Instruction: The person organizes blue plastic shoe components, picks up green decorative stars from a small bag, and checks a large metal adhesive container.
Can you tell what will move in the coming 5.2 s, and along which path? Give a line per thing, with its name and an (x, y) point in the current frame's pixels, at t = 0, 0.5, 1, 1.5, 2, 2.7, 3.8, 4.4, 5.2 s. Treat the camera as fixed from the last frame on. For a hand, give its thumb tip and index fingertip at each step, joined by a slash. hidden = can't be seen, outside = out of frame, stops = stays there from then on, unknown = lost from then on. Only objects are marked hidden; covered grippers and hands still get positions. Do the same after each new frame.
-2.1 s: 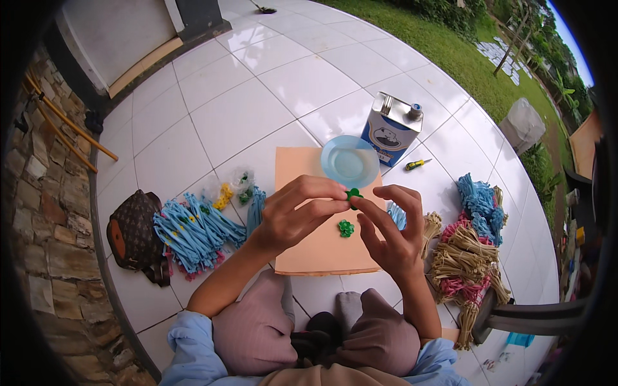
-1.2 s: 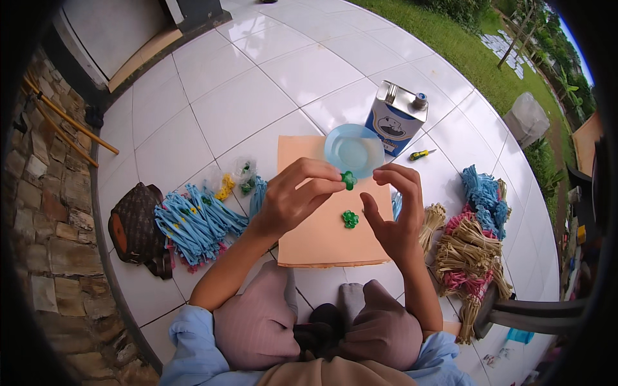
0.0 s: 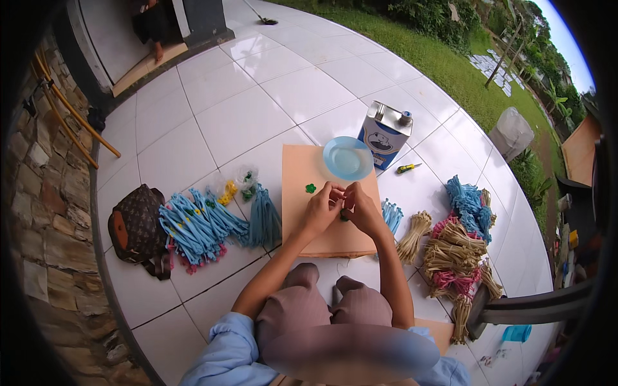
green flower decoration: hidden (341, 184) (341, 177) (342, 176) (349, 182) (355, 181) (313, 177) stops
left hand: (340, 199)/(340, 190) (337, 184)/(337, 178) (338, 181)/(337, 176) (338, 179)/(337, 175) (343, 183)/(343, 180) (346, 184)/(340, 180) (308, 175)/(306, 173) (322, 178)/(319, 159) (370, 151)/(364, 152)
right hand: (344, 210)/(348, 194) (362, 186)/(364, 171) (351, 187)/(361, 170) (350, 185)/(359, 171) (356, 198)/(353, 186) (361, 196)/(360, 186) (354, 181)/(355, 167) (338, 191)/(346, 164) (399, 165)/(404, 168)

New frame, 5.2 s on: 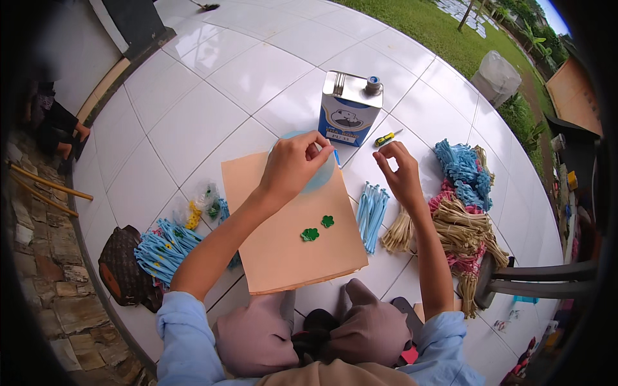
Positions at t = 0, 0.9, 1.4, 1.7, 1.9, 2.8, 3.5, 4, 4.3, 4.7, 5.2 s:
blue and white metal adhesive can: (350, 109) (354, 111) (402, 136) (432, 215) (422, 244) (405, 233) (404, 232) (403, 235) (405, 236) (400, 231) (438, 229)
small white and blue can cap: (373, 82) (373, 82) (438, 122) (476, 203) (461, 239) (431, 239) (434, 244) (406, 266) (399, 262) hidden hidden
left hand: (330, 149)/(322, 151) (348, 97)/(339, 81) (404, 117)/(394, 100) (450, 187)/(434, 172) (440, 221)/(427, 206) (400, 213)/(402, 214) (408, 215)/(402, 213) (406, 215)/(399, 213) (406, 214)/(399, 214) (400, 214)/(396, 211) (450, 198)/(436, 184)
right hand: (374, 155)/(381, 157) (361, 123)/(381, 86) (401, 159)/(454, 130) (425, 232)/(484, 212) (412, 261)/(467, 248) (420, 241)/(438, 226) (424, 252)/(426, 238) (399, 263)/(410, 260) (390, 262)/(404, 254) (377, 265)/(430, 237) (415, 260)/(480, 242)

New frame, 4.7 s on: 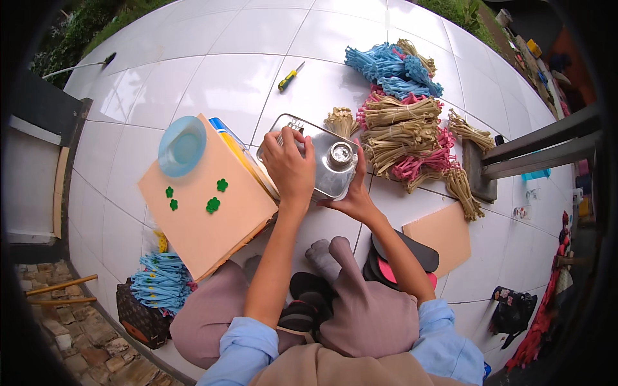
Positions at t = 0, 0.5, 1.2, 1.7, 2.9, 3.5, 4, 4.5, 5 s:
blue and white metal adhesive can: (320, 158) (331, 135) (107, 151) (117, 206) (110, 180) (110, 177) (109, 177) (108, 184) (106, 175)
left hand: (307, 140)/(296, 140) (319, 93)/(292, 88) (126, 252)/(131, 197) (124, 267)/(130, 243) (75, 222)/(78, 210) (72, 219)/(72, 207) (71, 211)/(68, 197) (71, 218)/(69, 205) (67, 211)/(69, 198)
right hand: (320, 204)/(360, 148) (330, 182)/(411, 126) (70, 188)/outside (114, 215)/(153, 129) (146, 165)/(149, 154) (152, 167)/(153, 158) (153, 166)/(153, 161) (149, 174)/(150, 168) (147, 169)/(150, 161)

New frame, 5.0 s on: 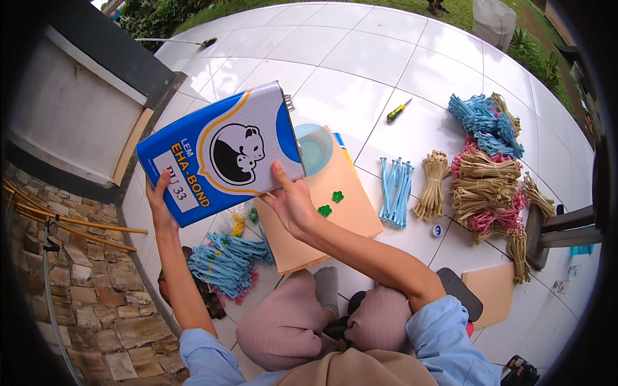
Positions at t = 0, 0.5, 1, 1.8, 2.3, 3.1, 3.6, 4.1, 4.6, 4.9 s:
blue and white metal adhesive can: (223, 152) (214, 157) (220, 145) (227, 164) (222, 155) (456, 172) (446, 196) (425, 185) stops
left hand: (164, 170)/(166, 159) (153, 171)/(154, 161) (155, 158)/(159, 149) (188, 222)/(192, 206) (232, 221)/(227, 201) (371, 142)/(380, 103) (436, 166)/(417, 151) (430, 171)/(393, 145) (432, 192)/(398, 152) (436, 193)/(402, 154)
right hand: (278, 161)/(272, 154) (270, 167)/(263, 162) (275, 154)/(266, 150) (251, 151)/(284, 138) (202, 151)/(241, 73) (484, 233)/(548, 123) (439, 222)/(497, 200) (414, 211)/(471, 195) (424, 235)/(469, 203) (430, 237)/(444, 221)

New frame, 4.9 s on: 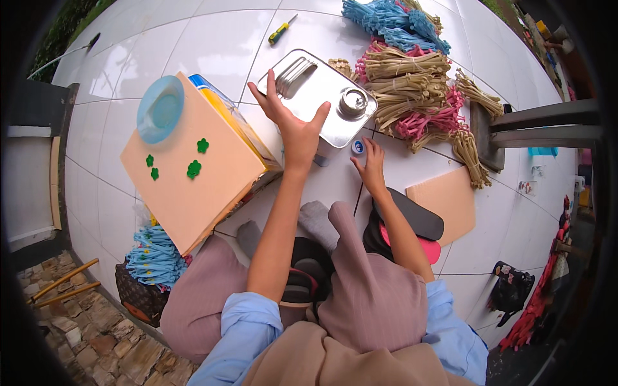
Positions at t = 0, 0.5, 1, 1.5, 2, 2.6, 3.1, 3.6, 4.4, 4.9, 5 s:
blue and white metal adhesive can: (319, 99) (319, 99) (314, 100) (321, 102) (316, 101) (244, 36) (227, 47) (223, 43) (184, 55) stops
small white and blue can cap: (358, 147) (396, 101) (361, 99) (362, 94) (353, 94) (262, 18) (239, 25) (228, 13) stops
left hand: (331, 105)/(269, 70) (331, 106)/(269, 72) (332, 107)/(275, 73) (329, 101)/(276, 69) (290, 85)/(270, 76) (213, 35)/(199, 29) (204, 50)/(191, 45) (208, 33)/(188, 20) (152, 157)/(150, 157) (170, 168)/(159, 166) (168, 168)/(159, 167)
right hand: (352, 157)/(363, 135) (383, 113)/(399, 89) (366, 111)/(350, 83) (342, 152)/(382, 86) (316, 148)/(367, 90) (253, 73)/(286, 9) (238, 70)/(258, 14) (248, 55)/(267, 5) (155, 136)/(159, 136) (189, 157)/(188, 157) (187, 158)/(183, 156)

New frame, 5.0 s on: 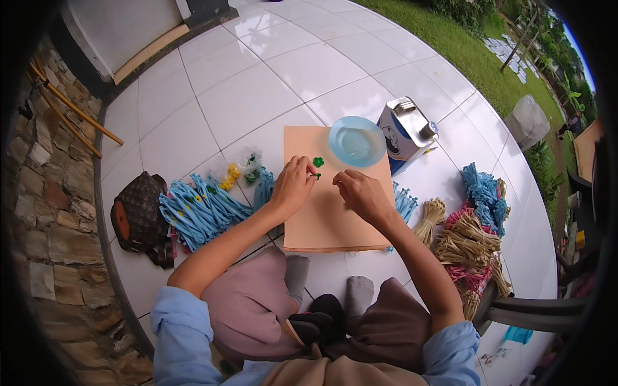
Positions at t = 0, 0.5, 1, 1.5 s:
green flower decoration: (317, 176) (333, 165) (335, 158) (333, 149)
left hand: (313, 175)/(309, 168) (329, 165)/(330, 160) (330, 156)/(331, 152) (330, 148)/(319, 141)
right hand: (342, 187)/(341, 183) (377, 159)/(363, 150) (370, 151)/(359, 140) (357, 155)/(341, 149)

